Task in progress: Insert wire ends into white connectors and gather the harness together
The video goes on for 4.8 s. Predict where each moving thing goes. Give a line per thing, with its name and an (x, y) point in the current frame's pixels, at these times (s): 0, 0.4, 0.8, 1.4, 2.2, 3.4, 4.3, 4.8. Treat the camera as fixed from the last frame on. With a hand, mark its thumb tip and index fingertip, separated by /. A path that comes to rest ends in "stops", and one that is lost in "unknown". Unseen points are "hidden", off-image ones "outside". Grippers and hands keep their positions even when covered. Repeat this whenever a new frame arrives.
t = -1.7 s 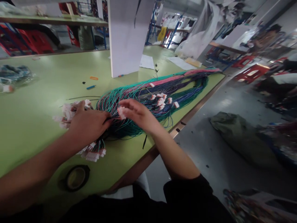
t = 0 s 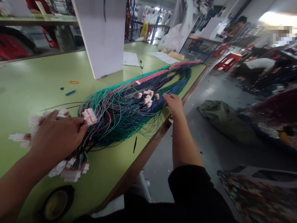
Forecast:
white connector with wires: hidden hidden hidden hidden hidden (151, 102) (152, 99) (131, 92)
bunch of white wired connectors: (90, 116) (90, 117) (91, 117) (90, 116) (91, 115) (90, 115) (64, 99) hidden
white and orange wired connector: (157, 97) (159, 95) (164, 96) (161, 99) hidden hidden hidden hidden
left hand: (87, 123)/(76, 132) (87, 122)/(76, 133) (87, 123)/(75, 135) (87, 123)/(78, 132) (85, 123)/(77, 133) (85, 123)/(77, 131) (84, 119)/(66, 100) (76, 115)/(82, 98)
right hand: (164, 95)/(164, 99) (160, 97)/(157, 95) (162, 97)/(163, 95) (158, 100)/(160, 100) (152, 100)/(153, 105) (151, 98)/(155, 104) (152, 106)/(150, 93) (129, 91)/(127, 87)

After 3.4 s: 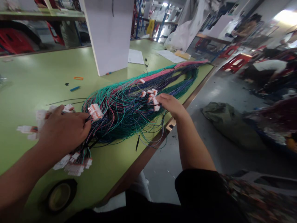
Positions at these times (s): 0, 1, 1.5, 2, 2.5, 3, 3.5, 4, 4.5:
white connector with wires: (155, 101) (157, 98) (137, 90) (110, 96) (110, 98) (110, 97) (86, 101) (74, 108) (75, 106)
bunch of white wired connectors: (95, 111) (73, 94) hidden hidden hidden hidden hidden hidden hidden
left hand: (90, 119)/(81, 127) (89, 115)/(72, 96) (81, 111)/(88, 94) (89, 121)/(95, 121) (86, 119)/(87, 124) (80, 122)/(80, 123) (89, 123)/(91, 119) (82, 109)/(77, 112) (83, 106)/(77, 114)
right hand: (156, 97)/(159, 103) (157, 105)/(155, 92) (135, 89)/(134, 85) (105, 88)/(107, 88) (106, 91)/(107, 91) (107, 91)/(108, 95) (86, 95)/(89, 96) (75, 73)/(84, 81) unknown

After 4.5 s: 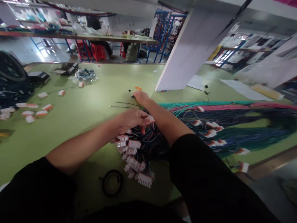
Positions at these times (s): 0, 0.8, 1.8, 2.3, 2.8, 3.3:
blue pin tool: (145, 102) (187, 123) (172, 137) (172, 141) (171, 143) (171, 143)
white connector with wires: (149, 120) (155, 133) (156, 139) stops
left hand: (154, 122)/(150, 127) (156, 139)/(162, 135) (156, 144)/(160, 141) (154, 145)/(160, 144) (152, 145)/(157, 145) (153, 145)/(155, 144)

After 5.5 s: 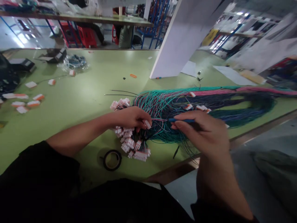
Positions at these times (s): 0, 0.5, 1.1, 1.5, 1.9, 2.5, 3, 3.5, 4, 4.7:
blue pin tool: (182, 121) (169, 130) (162, 130) (157, 126) (164, 126) (178, 113) (159, 111) (157, 113) (159, 110) (167, 115)
white connector with wires: (147, 124) (147, 123) (146, 124) (143, 121) (147, 123) (144, 107) (144, 105) (142, 106) stops
left hand: (145, 127)/(149, 129) (146, 127)/(149, 129) (144, 128)/(148, 129) (143, 126)/(144, 127) (146, 128)/(150, 129) (148, 107)/(149, 108) (147, 104)/(149, 103) (146, 109)/(144, 107) (147, 110)/(144, 105) (146, 112)/(139, 105)
right hand: (181, 120)/(177, 118) (159, 126)/(156, 125) (156, 128)/(152, 129) (150, 123)/(146, 125) (156, 125)/(152, 125) (183, 100)/(179, 102) (150, 108)/(147, 111) (147, 111)/(143, 113) (154, 112)/(152, 113) (158, 114)/(157, 116)

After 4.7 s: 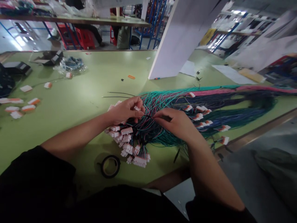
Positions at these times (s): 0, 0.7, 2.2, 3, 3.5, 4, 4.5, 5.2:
blue pin tool: (165, 118) (158, 117) (157, 116) (157, 116) (157, 115) (154, 116) hidden hidden
white connector with wires: (138, 109) (140, 107) (143, 97) (144, 98) (144, 97) (145, 99) (146, 97) (149, 98)
left hand: (143, 115)/(136, 108) (145, 116)/(144, 105) (144, 112)/(139, 115) (142, 112)/(140, 115) (144, 110)/(141, 115) (141, 112)/(138, 115) (144, 112)/(144, 115) (145, 110)/(142, 115)
right hand: (156, 117)/(155, 119) (151, 116)/(153, 118) (147, 113)/(149, 115) (146, 114)/(148, 116) (147, 114)/(148, 115) (145, 116)/(149, 117) (150, 112)/(153, 115) (150, 112)/(151, 117)

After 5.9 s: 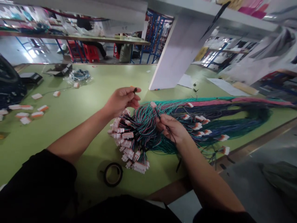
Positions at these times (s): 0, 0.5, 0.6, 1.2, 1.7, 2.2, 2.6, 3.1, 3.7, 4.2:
blue pin tool: (167, 128) (162, 124) (163, 125) (162, 125) (193, 112) hidden hidden hidden hidden hidden
white connector with wires: (154, 105) (146, 108) (146, 108) (149, 116) (139, 110) (139, 114) (140, 118) (140, 122) (137, 109) (140, 108)
loose black wire: (122, 102) (122, 102) (122, 102) (122, 102) (122, 102) (122, 102) (122, 101) (150, 79) hidden hidden
left hand: (134, 95)/(140, 94) (116, 98)/(117, 102) (123, 96)/(122, 102) (148, 119)/(148, 113) (140, 114)/(143, 113) (134, 133)/(136, 133) (135, 136)/(138, 135) (140, 125)/(140, 126) (144, 112)/(140, 113) (148, 110)/(143, 107)
right hand: (160, 118)/(158, 121) (152, 122)/(150, 121) (152, 121)/(149, 121) (149, 123)/(148, 123) (192, 100)/(183, 108) (144, 102)/(145, 105) (136, 104)/(135, 105) (152, 96)/(153, 98) (153, 104)/(153, 105) (147, 108)/(144, 109)

